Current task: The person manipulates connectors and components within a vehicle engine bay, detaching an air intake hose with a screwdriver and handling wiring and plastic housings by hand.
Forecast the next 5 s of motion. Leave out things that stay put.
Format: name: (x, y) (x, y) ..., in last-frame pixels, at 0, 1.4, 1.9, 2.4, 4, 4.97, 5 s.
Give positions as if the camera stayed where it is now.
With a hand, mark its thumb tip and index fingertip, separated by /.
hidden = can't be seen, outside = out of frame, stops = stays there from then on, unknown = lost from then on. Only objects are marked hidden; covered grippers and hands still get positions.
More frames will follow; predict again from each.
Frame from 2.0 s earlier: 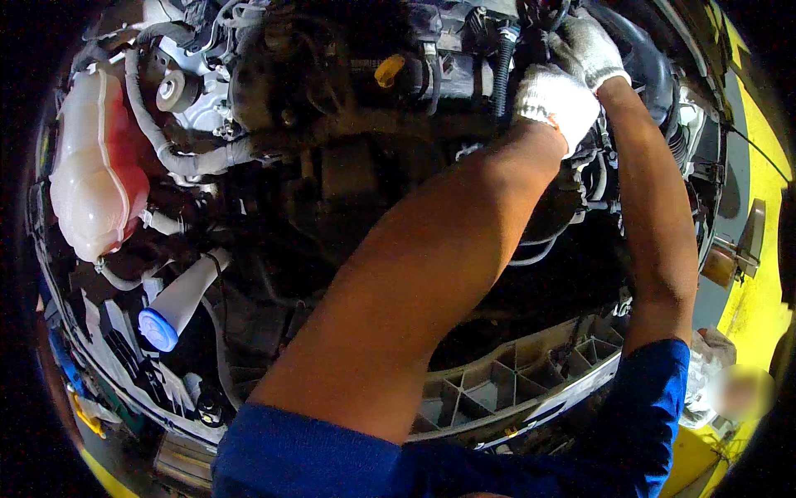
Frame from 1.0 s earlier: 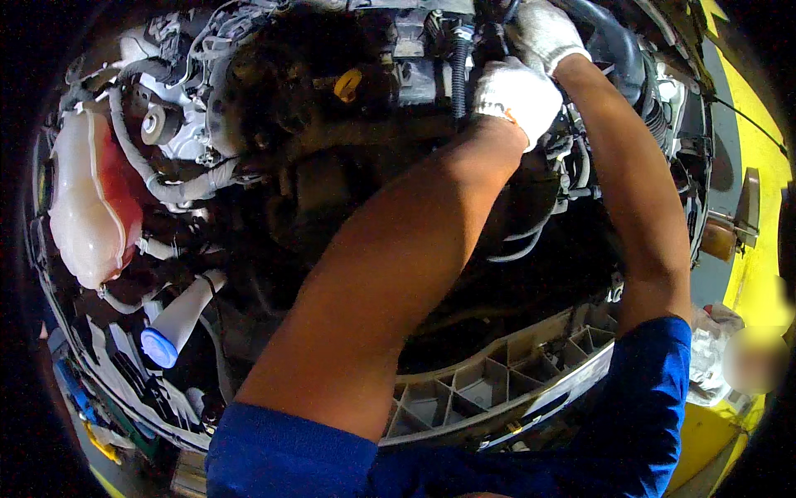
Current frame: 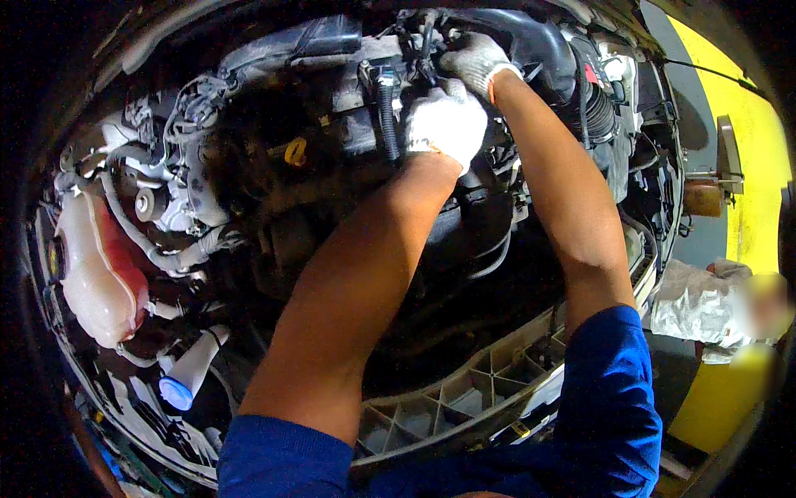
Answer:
left hand: (462, 111)/(455, 103) (477, 104)/(467, 97) (472, 112)/(464, 109) (468, 112)/(463, 107) (457, 394)/(455, 359) stops
right hand: (444, 63)/(449, 49) (443, 52)/(435, 44) (445, 54)/(449, 45) (437, 51)/(436, 40) (427, 59)/(428, 49) (437, 55)/(437, 43) (437, 55)/(437, 44)

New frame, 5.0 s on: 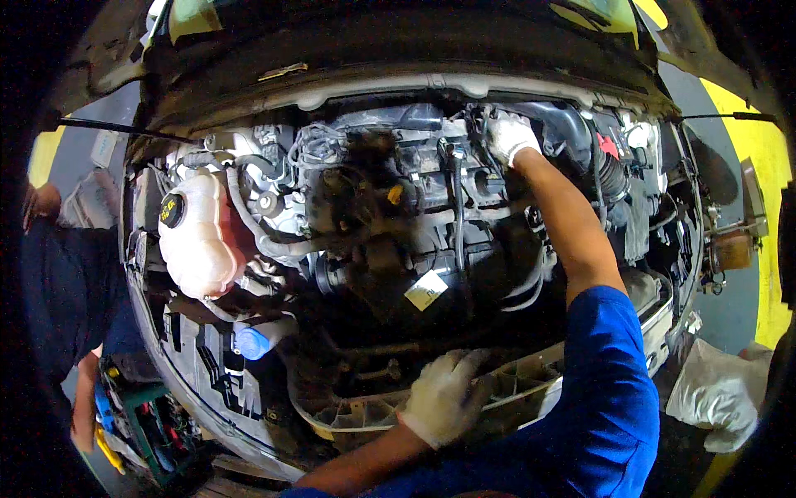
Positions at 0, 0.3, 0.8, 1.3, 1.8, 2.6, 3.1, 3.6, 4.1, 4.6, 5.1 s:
left hand: (485, 382)/(484, 352) (482, 383)/(485, 352) (481, 384)/(482, 354) (480, 387)/(478, 357) (481, 389)/(480, 357) (481, 382)/(482, 353) (497, 379)/(488, 355) (514, 383)/(503, 357) (509, 390)/(498, 369) (500, 381)/(494, 349) (400, 354)/(394, 326)
right hand: (491, 137)/(492, 127) (493, 136)/(490, 125) (490, 137)/(487, 129) (489, 140)/(484, 130) (493, 136)/(491, 126) (492, 134)/(489, 124) (441, 139)/(450, 130) (445, 127)/(461, 120) (453, 137)/(466, 123) (466, 130)/(472, 125) (459, 131)/(471, 124)

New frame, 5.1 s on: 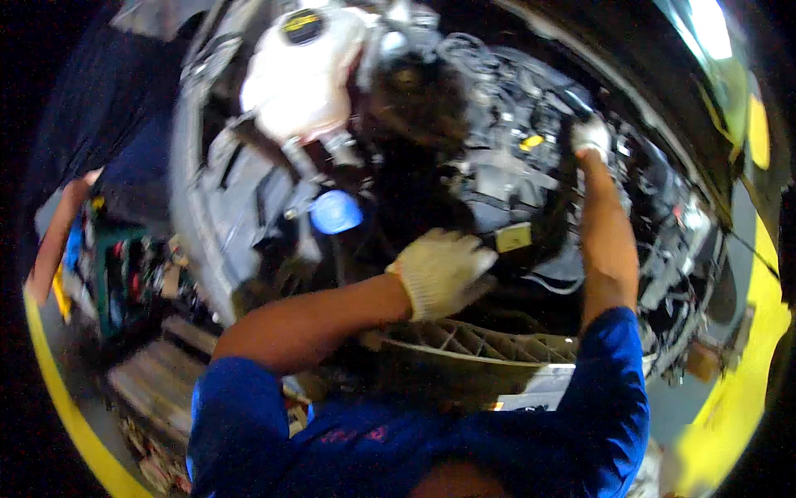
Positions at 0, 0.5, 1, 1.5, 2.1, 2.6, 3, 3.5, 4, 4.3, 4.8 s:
left hand: (486, 286)/(486, 258) (465, 308)/(457, 281) (467, 305)/(457, 277) (466, 306)/(450, 281) (463, 306)/(454, 279) stops

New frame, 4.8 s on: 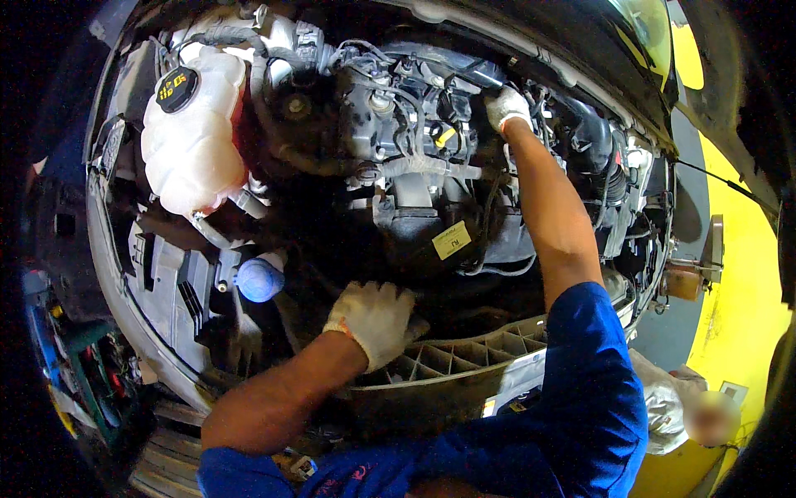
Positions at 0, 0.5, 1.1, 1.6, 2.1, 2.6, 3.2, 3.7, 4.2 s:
right hand: (490, 98)/(495, 95) (485, 95)/(492, 94) (485, 95)/(498, 93) (485, 91)/(492, 94) (490, 95)/(497, 95) (487, 96)/(493, 95) (483, 93)/(491, 94) (478, 95)/(493, 92) (449, 89)/(458, 87)

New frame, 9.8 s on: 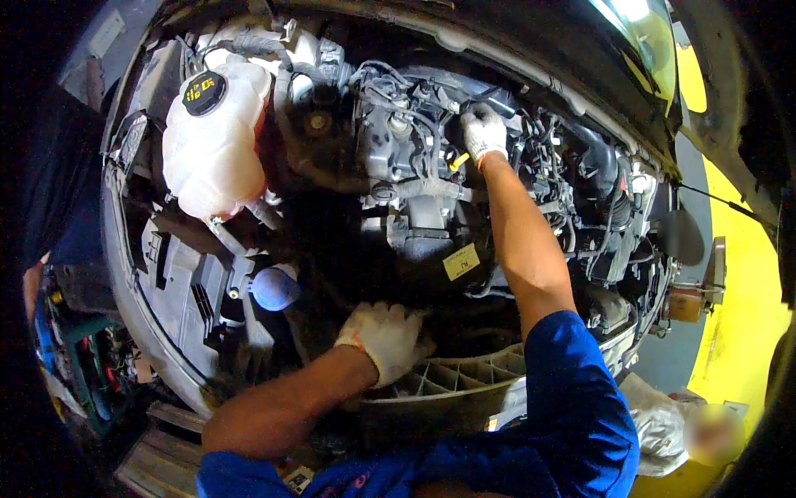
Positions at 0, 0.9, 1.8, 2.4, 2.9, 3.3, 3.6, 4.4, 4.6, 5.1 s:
right hand: (463, 112)/(468, 111) (466, 112)/(469, 111) (464, 113)/(469, 113) (464, 111)/(467, 112) (463, 117)/(465, 116) (463, 116)/(471, 116) (460, 115)/(465, 115) (472, 121)/(475, 119) (469, 126)/(476, 125) outside

